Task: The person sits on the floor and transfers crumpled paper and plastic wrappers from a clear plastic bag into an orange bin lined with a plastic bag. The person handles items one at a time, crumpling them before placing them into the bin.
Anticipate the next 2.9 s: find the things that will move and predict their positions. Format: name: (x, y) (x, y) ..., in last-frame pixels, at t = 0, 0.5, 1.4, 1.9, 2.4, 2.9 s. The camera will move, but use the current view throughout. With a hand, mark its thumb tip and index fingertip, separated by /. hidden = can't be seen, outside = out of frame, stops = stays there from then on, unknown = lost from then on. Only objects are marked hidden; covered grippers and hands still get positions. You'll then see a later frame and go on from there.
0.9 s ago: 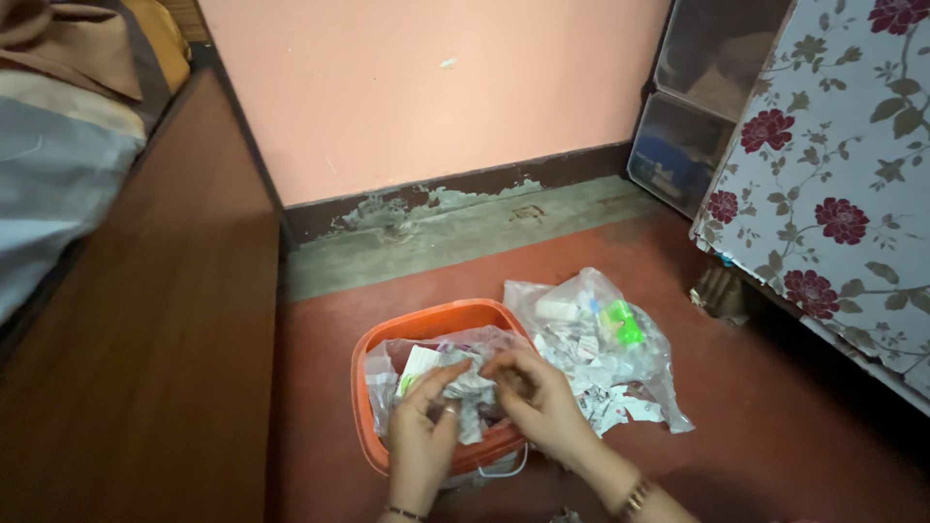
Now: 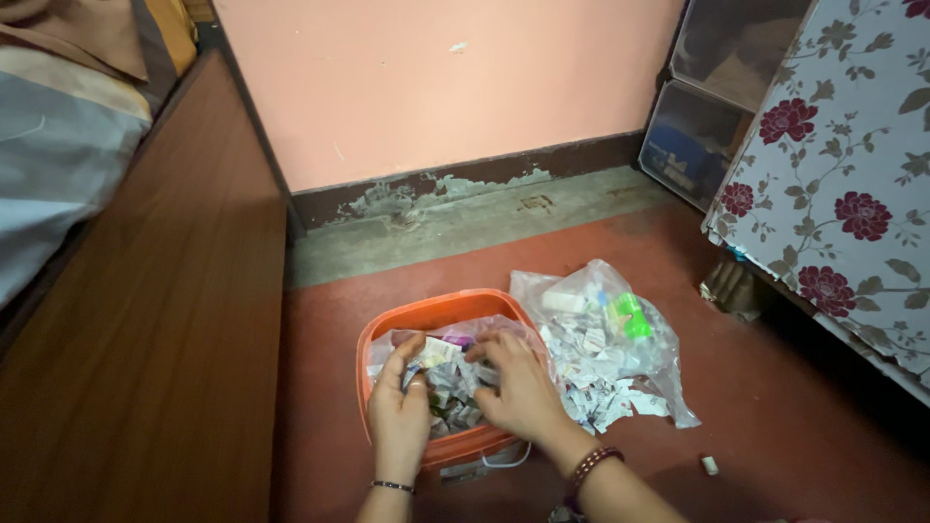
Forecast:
small white cylindrical piece: (709, 465) (709, 465) (709, 465) (658, 441) (613, 419) (571, 400)
left hand: (421, 377)/(420, 336) (461, 381)/(448, 335) (479, 403)/(472, 361) (577, 507)/(601, 438) (556, 513)/(570, 446) (532, 427)/(545, 384)
right hand: (486, 389)/(474, 361) (480, 379)/(470, 373) (525, 388)/(524, 374) (688, 451)/(698, 436) (624, 489)/(632, 479) (568, 408)/(586, 412)

